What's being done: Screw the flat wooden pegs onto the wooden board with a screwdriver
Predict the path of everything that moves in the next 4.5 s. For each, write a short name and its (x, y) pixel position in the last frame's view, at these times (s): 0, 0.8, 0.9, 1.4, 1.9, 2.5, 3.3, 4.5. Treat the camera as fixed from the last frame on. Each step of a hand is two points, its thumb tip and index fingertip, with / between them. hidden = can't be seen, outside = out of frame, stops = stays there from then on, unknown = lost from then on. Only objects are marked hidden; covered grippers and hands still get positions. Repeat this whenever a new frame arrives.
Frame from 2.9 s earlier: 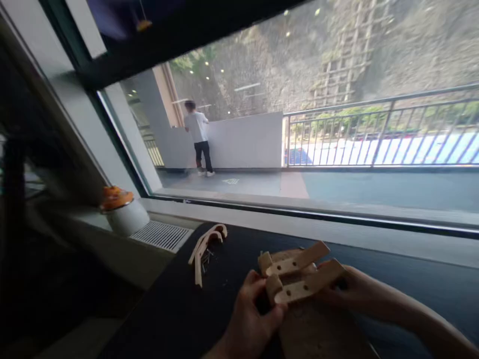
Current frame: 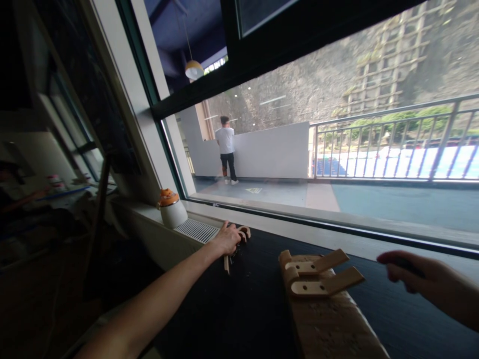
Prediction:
wooden board with curved pegs: (326, 307) (326, 307) (326, 307) (326, 307) (326, 307) (326, 307) (318, 300) (322, 296)
black-handled screwdriver: hidden (347, 235) (350, 233) (343, 236) (336, 245) (329, 246) (349, 239) (356, 235)
small dark screw: hidden (309, 219) (309, 216) (307, 219) (303, 217) (299, 208) (315, 196) (319, 195)
left hand: (237, 245)/(239, 248) (301, 212)/(301, 214) (299, 212)/(300, 214) (300, 213)/(301, 216) (301, 211)/(305, 215) (293, 205)/(314, 212) (294, 274)/(289, 258) (307, 306)/(302, 293)

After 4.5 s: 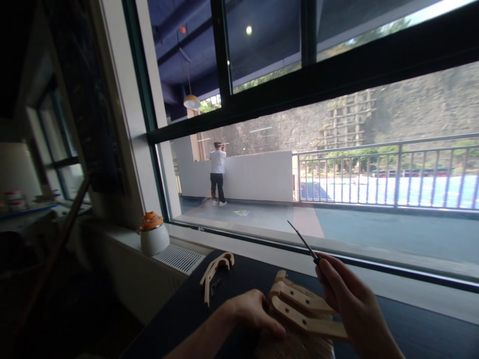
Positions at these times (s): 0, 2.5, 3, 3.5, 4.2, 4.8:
wooden board with curved pegs: (298, 324) (277, 238) (280, 242) (280, 242) (277, 239) (277, 237)
black-handled screwdriver: (317, 259) (299, 273) (301, 276) stops
small dark screw: (290, 223) (279, 251) (281, 255) hidden hidden hidden
left hand: (283, 337)/(280, 324) (275, 255)/(269, 237) (277, 253)/(272, 239) (279, 256)/(273, 242) (277, 253)/(273, 239) (278, 253)/(272, 238)
right hand: (321, 261)/(314, 256) (297, 277)/(295, 271) (301, 282)/(296, 267) stops

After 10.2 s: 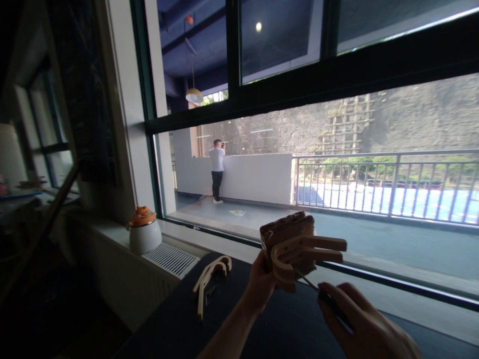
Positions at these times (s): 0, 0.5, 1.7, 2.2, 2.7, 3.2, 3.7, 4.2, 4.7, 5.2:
right hand: (330, 300)/(320, 294) (332, 301)/(319, 291) (330, 302)/(319, 291) (331, 302)/(320, 289) (330, 300)/(320, 284) (330, 298)/(320, 290) (330, 299)/(320, 297) (327, 301)/(318, 300) (331, 303)/(320, 296) (333, 303)/(320, 295)

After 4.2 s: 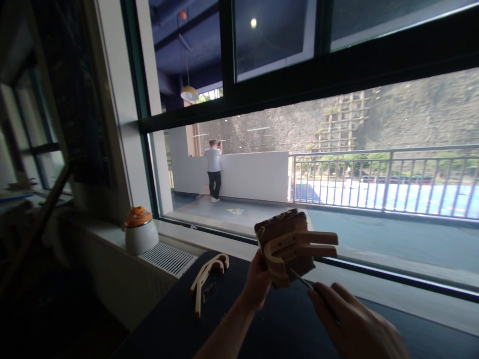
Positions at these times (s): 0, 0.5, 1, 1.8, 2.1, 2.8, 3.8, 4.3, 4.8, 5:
wooden board with curved pegs: (284, 247) (288, 250) (287, 251) (286, 249) (284, 249) (284, 249) (299, 271) outside outside outside
black-handled screwdriver: (315, 290) (317, 291) (319, 292) (314, 292) (313, 291) (316, 288) (332, 292) (308, 307) (290, 313) (289, 309)
left hand: (286, 264)/(278, 248) (289, 267)/(282, 252) (289, 267)/(281, 252) (287, 266)/(280, 252) (286, 266)/(279, 250) (284, 264)/(278, 248) (301, 282)/(292, 264) (302, 340)/(295, 331) (275, 349)/(261, 335) (269, 315)/(268, 286)
right hand: (321, 295)/(312, 294) (325, 296)/(315, 290) (327, 296)/(314, 289) (320, 295)/(312, 302) (320, 295)/(313, 303) (321, 295)/(311, 284) (332, 293)/(322, 290) (316, 303)/(311, 309) (302, 309)/(292, 315) (297, 305)/(291, 313)

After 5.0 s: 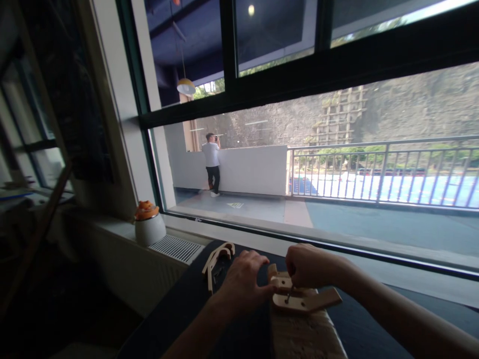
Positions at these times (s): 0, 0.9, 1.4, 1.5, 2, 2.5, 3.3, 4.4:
wooden board with curved pegs: (302, 320) (297, 300) (295, 300) (296, 299) (296, 300) (297, 302) (297, 305) (297, 307)
black-handled screwdriver: (292, 282) (291, 269) (286, 268) (287, 267) (289, 270) (289, 270) (284, 272) (282, 271)
left hand: (275, 287)/(273, 265) (287, 300)/(292, 299) (287, 304)/(286, 294) (288, 304)/(286, 287) (275, 286)/(275, 290) (275, 293)/(274, 291) (272, 295)/(273, 294) (286, 303)/(283, 297)
right hand: (299, 279)/(294, 285) (290, 263)/(282, 260) (287, 258)/(277, 249) (288, 259)/(279, 251) (290, 258)/(282, 251) (292, 259)/(282, 250) (286, 260)/(275, 253) (282, 263)/(270, 255)

